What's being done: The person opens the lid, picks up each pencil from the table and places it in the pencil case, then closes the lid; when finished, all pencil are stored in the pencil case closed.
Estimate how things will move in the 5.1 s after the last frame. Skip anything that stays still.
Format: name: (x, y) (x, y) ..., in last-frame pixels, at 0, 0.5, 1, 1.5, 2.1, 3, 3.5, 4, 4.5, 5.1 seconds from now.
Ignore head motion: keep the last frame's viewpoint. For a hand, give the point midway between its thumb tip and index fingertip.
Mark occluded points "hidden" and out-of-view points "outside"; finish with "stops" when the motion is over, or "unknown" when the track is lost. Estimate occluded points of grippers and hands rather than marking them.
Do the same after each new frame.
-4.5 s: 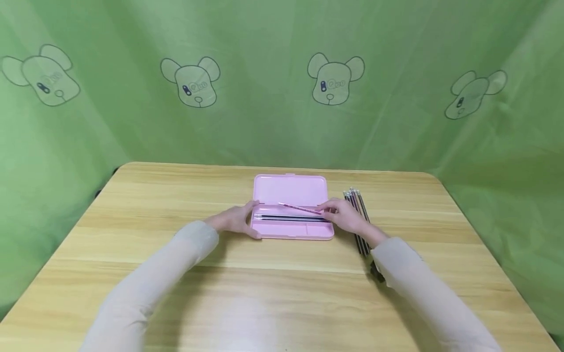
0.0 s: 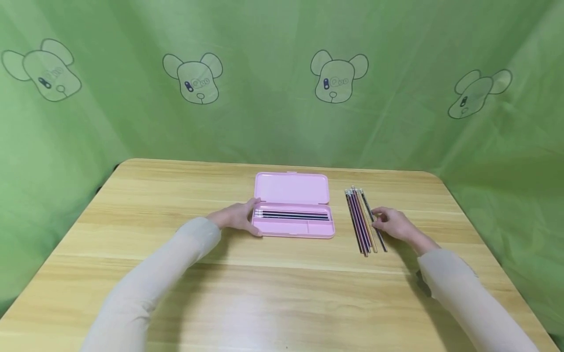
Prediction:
dark patterned pencil: (374, 220) (375, 219) (375, 211) (337, 201) (309, 206) (293, 208) stops
right hand: (384, 217) (384, 216) (387, 210) (359, 204) (329, 206) (309, 207) (318, 204) (341, 202) (367, 204) (379, 214)

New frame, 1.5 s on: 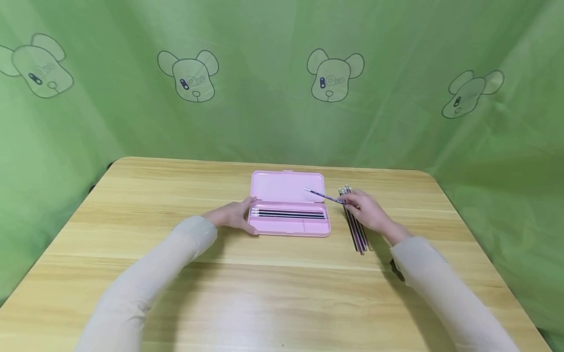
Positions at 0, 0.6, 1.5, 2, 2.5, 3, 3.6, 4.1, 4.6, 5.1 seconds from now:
dark patterned pencil: (333, 199) (305, 204) (289, 206) stops
yellow pencil: (361, 219) (361, 219) (361, 219) (361, 219) (361, 219) (361, 219) (361, 219) (368, 217) (368, 212) (366, 203)
right hand: (355, 202) (325, 205) (305, 206) (314, 202) (337, 201) (362, 202) (374, 213) (379, 214) (384, 216) (382, 204)

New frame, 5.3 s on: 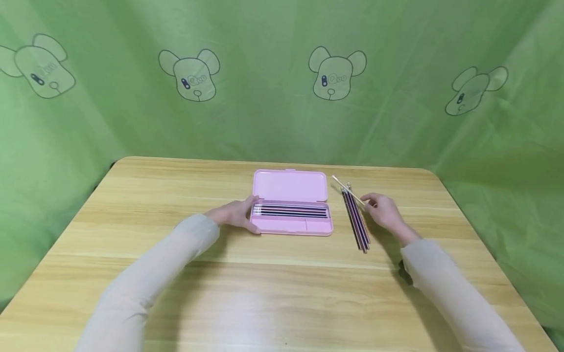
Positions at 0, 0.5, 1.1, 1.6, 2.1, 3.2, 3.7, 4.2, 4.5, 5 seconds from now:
yellow pencil: (359, 199) (327, 199) (296, 209) (290, 212) stops
right hand: (375, 202) (349, 202) (318, 210) (308, 212) (309, 213) (324, 206) (345, 206) (362, 204) (369, 208) (374, 214)

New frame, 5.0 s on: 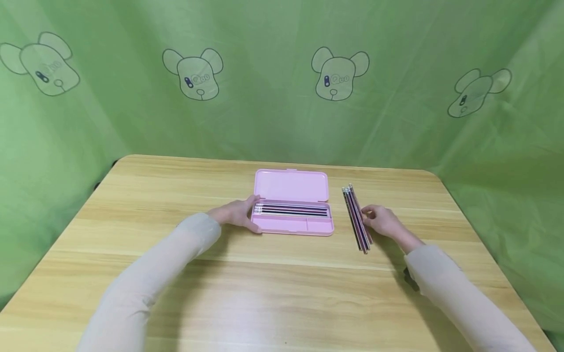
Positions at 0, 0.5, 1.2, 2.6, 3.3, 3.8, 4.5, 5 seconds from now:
red and white patterned pencil: (361, 215) (363, 213) (357, 202) (295, 209) (290, 210) stops
right hand: (375, 215) (375, 214) (373, 207) (318, 210) (311, 211) (313, 212) (315, 209) (329, 205)

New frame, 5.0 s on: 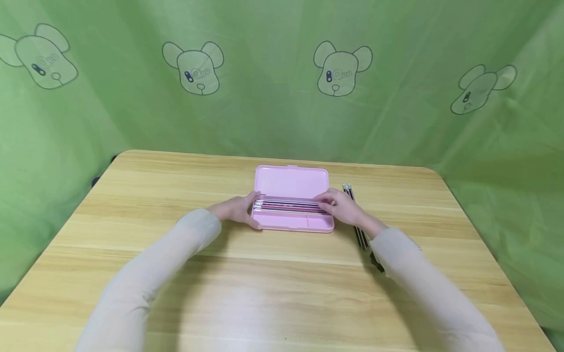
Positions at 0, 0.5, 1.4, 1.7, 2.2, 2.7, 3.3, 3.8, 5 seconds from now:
blue striped pencil: (358, 215) (358, 215) (358, 215) (364, 214) (365, 214) (367, 206) (337, 201) (310, 202) (291, 203)
right hand: (330, 202) (355, 200) (371, 211) (376, 210) (375, 213) (379, 206) (358, 205) (335, 205) (312, 204)

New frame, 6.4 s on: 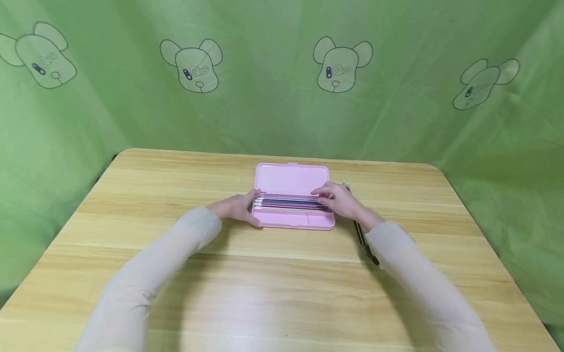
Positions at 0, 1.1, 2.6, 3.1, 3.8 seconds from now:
red striped pencil: (357, 216) (357, 216) (361, 201) (330, 196) (298, 204)
right hand: (328, 197) (364, 202) (372, 201) (345, 198) (318, 205)

